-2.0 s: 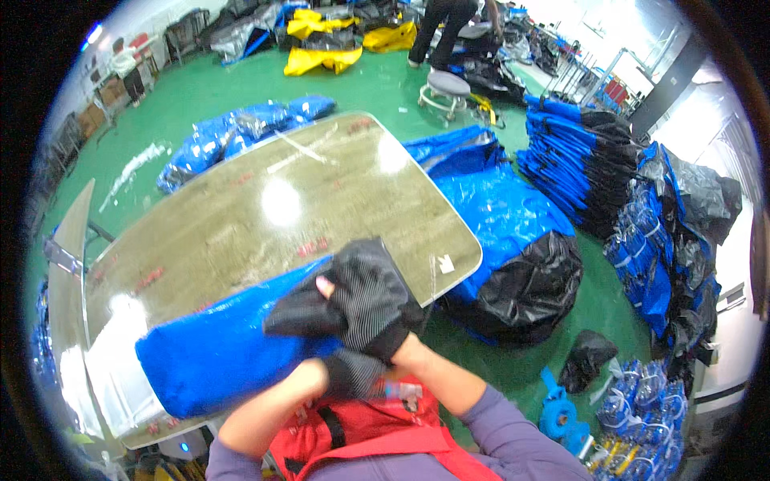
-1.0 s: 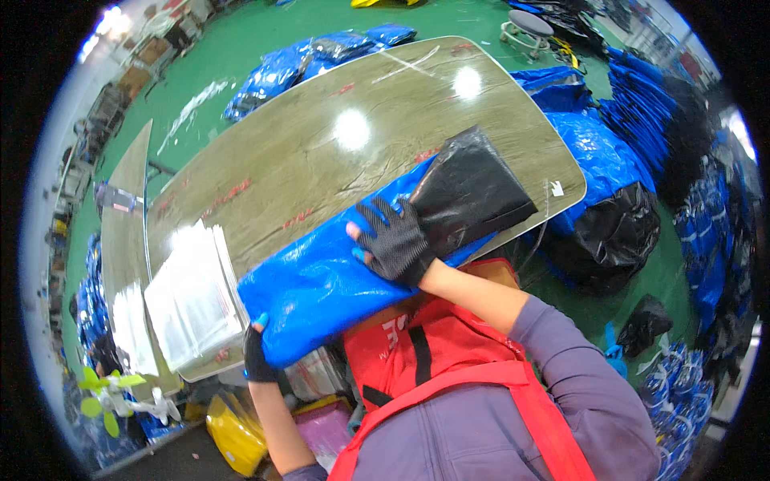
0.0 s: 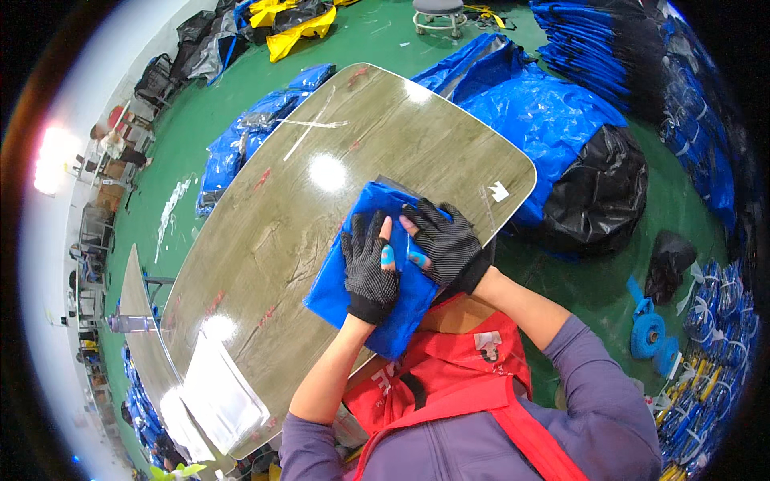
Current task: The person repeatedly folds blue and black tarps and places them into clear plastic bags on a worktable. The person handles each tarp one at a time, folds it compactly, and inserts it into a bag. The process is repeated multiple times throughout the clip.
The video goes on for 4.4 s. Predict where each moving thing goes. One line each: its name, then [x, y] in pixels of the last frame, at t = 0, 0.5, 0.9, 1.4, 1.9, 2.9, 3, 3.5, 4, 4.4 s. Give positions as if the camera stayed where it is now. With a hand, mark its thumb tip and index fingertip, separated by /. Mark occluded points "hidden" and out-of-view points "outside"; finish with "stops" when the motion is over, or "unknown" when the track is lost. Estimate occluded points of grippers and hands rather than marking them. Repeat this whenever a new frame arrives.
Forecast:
blue and black tarp: [391, 267] [429, 321] [373, 273] [382, 266] [385, 323] [375, 377] [377, 377] [378, 376] [384, 380] [394, 363]
clear plastic bag: [224, 391] [224, 391] [224, 391] [221, 397] [273, 346] [291, 298] [295, 296] [296, 296] [315, 291] [337, 297]
left hand: [403, 252]/[398, 215] [368, 272]/[377, 249] [274, 356]/[271, 354] [228, 369]/[227, 370] [306, 344]/[303, 343] [300, 369]/[293, 360] [303, 368]/[302, 357] [315, 361]/[301, 350] [335, 389]/[327, 366] [380, 407]/[360, 381]
right hand: [410, 264]/[403, 223] [456, 268]/[434, 258] [403, 261]/[397, 253] [411, 254]/[408, 246] [403, 312]/[401, 294] [390, 314]/[386, 303] [406, 328]/[398, 318] [376, 307]/[386, 299] [382, 322]/[383, 301] [428, 350]/[428, 345]

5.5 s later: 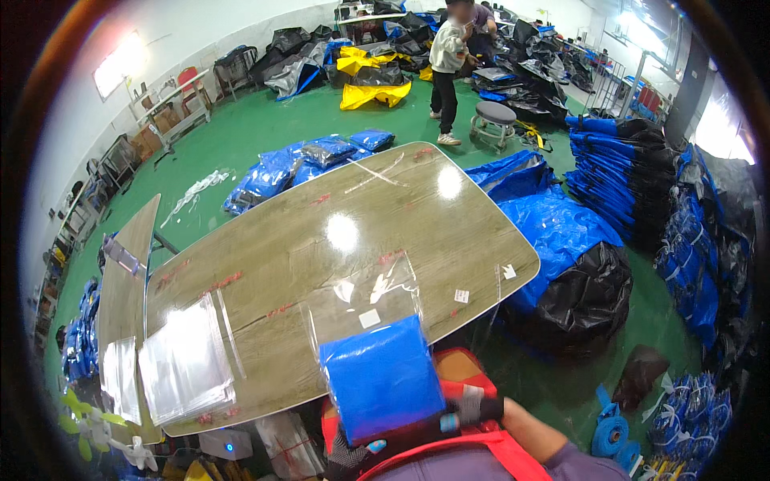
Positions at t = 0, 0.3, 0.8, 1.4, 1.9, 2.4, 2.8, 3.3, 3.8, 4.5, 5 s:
blue and black tarp: [383, 385] [378, 388] [379, 391] [379, 397] [398, 378] [375, 375] [377, 386] [415, 349] [371, 363] [386, 377] [383, 376]
clear plastic bag: [371, 337] [368, 351] [369, 368] [374, 390] [399, 383] [377, 381] [376, 388] [416, 339] [371, 361] [380, 364] [378, 360]
thin adhesive backing strip: hidden hidden hidden hidden hidden hidden hidden hidden hidden [351, 284] [377, 264]
left hand: [381, 448]/[359, 410] [364, 417]/[342, 385] [364, 423]/[352, 391] [360, 426]/[352, 404] [330, 369]/[312, 339] [308, 356]/[314, 355] [289, 340]/[293, 339] [314, 303]/[326, 261] [281, 342]/[292, 343] [307, 302]/[316, 310] [302, 302]/[316, 300]
right hand: [429, 416]/[415, 388] [415, 405]/[404, 376] [418, 391]/[407, 372] [419, 402]/[407, 378] [401, 299]/[390, 289] [399, 338]/[393, 330] [396, 301]/[394, 293] [377, 239]/[353, 241] [418, 309]/[402, 311] [387, 271]/[390, 268] [320, 301]/[318, 296]

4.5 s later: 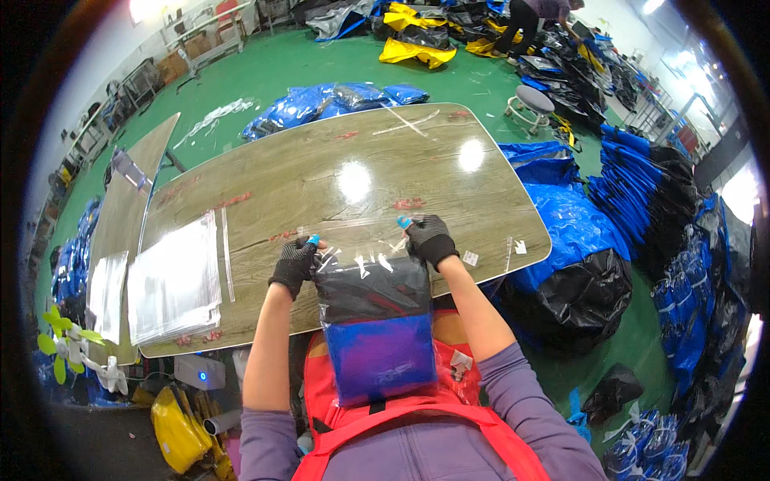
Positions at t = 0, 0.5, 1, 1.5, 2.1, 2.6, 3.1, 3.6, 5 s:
blue and black tarp: [378, 325] [377, 321] [374, 323] [370, 323] [362, 336] [388, 102] hidden hidden hidden
clear plastic bag: [375, 310] [375, 304] [370, 308] [370, 323] [363, 334] [388, 102] hidden hidden hidden
thin adhesive backing strip: [361, 224] [393, 209] [461, 166] [407, 122] stops
blue and black tarp: [574, 255] [574, 255] [574, 255] [574, 255] [574, 255] [593, 221] [375, 238] [347, 270] [376, 247]
left hand: [315, 232]/[321, 242] [310, 230]/[324, 231] [288, 236]/[301, 238] [286, 308]/[299, 298] [313, 305]/[309, 285] [359, 185]/[358, 182] [336, 319]/[341, 286] [209, 252]/[201, 251] [415, 269]/[411, 229]
right hand: [402, 217]/[405, 215] [328, 233]/[327, 227] [424, 179]/[422, 171] [440, 287]/[417, 277] [509, 273]/[515, 258] [589, 189]/[591, 181] [457, 375]/[435, 361] [482, 192]/[498, 190] [515, 200]/[530, 185]

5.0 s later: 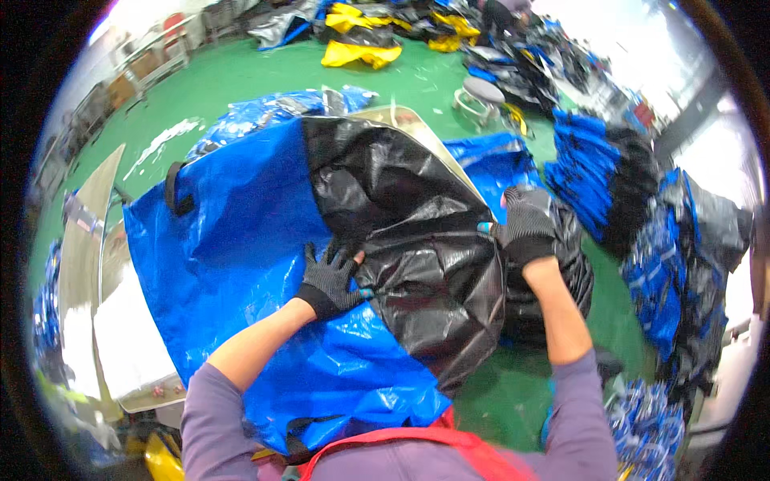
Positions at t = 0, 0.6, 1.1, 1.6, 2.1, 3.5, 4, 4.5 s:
blue and black tarp: [325, 277] [311, 316] [304, 288] [323, 307] [324, 305] [313, 303] [324, 300] [363, 300]
left hand: [369, 293]/[360, 251] [209, 437]/[207, 429] [321, 270]/[314, 232] [222, 288]/[218, 276] [260, 293]/[249, 255] [196, 413]/[192, 378] [167, 343]/[144, 321] [366, 283]/[385, 263]
right hand: [466, 213]/[482, 195] [360, 239]/[361, 193] [349, 133]/[356, 114] [399, 254]/[372, 253] [361, 250]/[351, 208] [398, 248]/[408, 246] [397, 258]/[408, 248] [469, 284]/[455, 292]

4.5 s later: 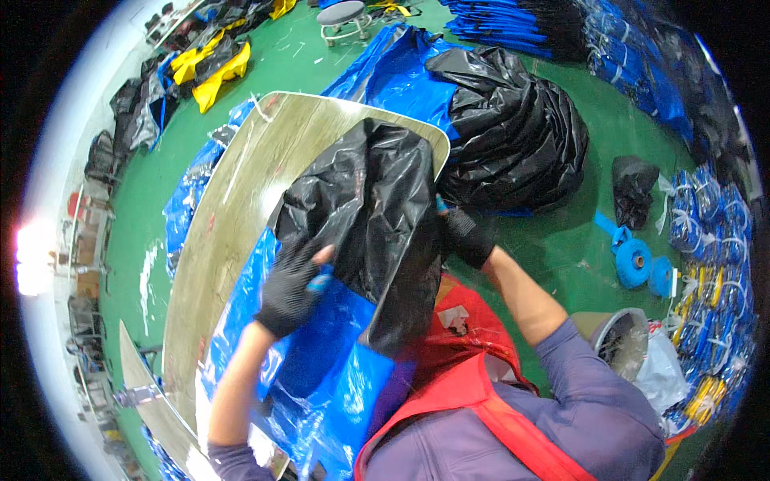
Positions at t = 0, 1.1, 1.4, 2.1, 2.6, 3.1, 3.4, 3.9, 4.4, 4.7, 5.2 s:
blue and black tarp: [331, 301] [332, 293] [330, 293] [322, 289] [324, 297] [303, 317] [306, 291] [317, 297] [316, 287] stops
left hand: [328, 281]/[331, 250] [387, 267]/[385, 238] [382, 266]/[377, 237] [391, 261]/[385, 233] [300, 396]/[291, 379] [308, 349]/[310, 317] [387, 299]/[380, 266] [390, 256]/[385, 234] [239, 288]/[196, 282] [238, 367]/[220, 373] [229, 365]/[206, 370]
right hand: [426, 203]/[423, 217] [364, 140]/[376, 107] [357, 199]/[315, 164] [360, 224]/[352, 214] [350, 201]/[355, 190] [343, 145]/[330, 122] [373, 274]/[376, 267] [402, 259]/[370, 183] [403, 231]/[399, 218] [400, 117]/[409, 92] [402, 104]/[404, 67]

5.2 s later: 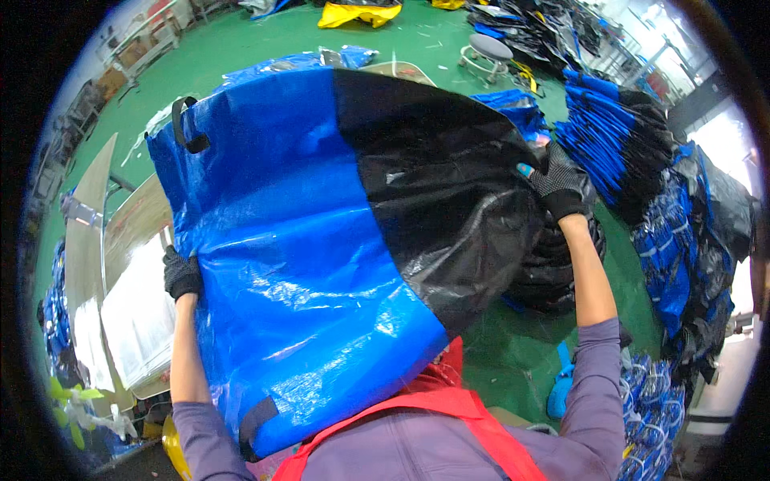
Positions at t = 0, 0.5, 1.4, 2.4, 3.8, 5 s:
blue and black tarp: [349, 247] [342, 233] [353, 281] [369, 244] [366, 229] [372, 232]
left hand: [193, 251]/[167, 239] [420, 241]/[439, 219] [294, 255]/[291, 211] [410, 229]/[415, 194] [286, 278]/[266, 236] [339, 211]/[345, 183]
right hand: [522, 167]/[541, 144] [420, 112]/[427, 90] [419, 245]/[411, 200] [476, 270]/[464, 256] [434, 182]/[431, 148] [401, 197]/[401, 156]

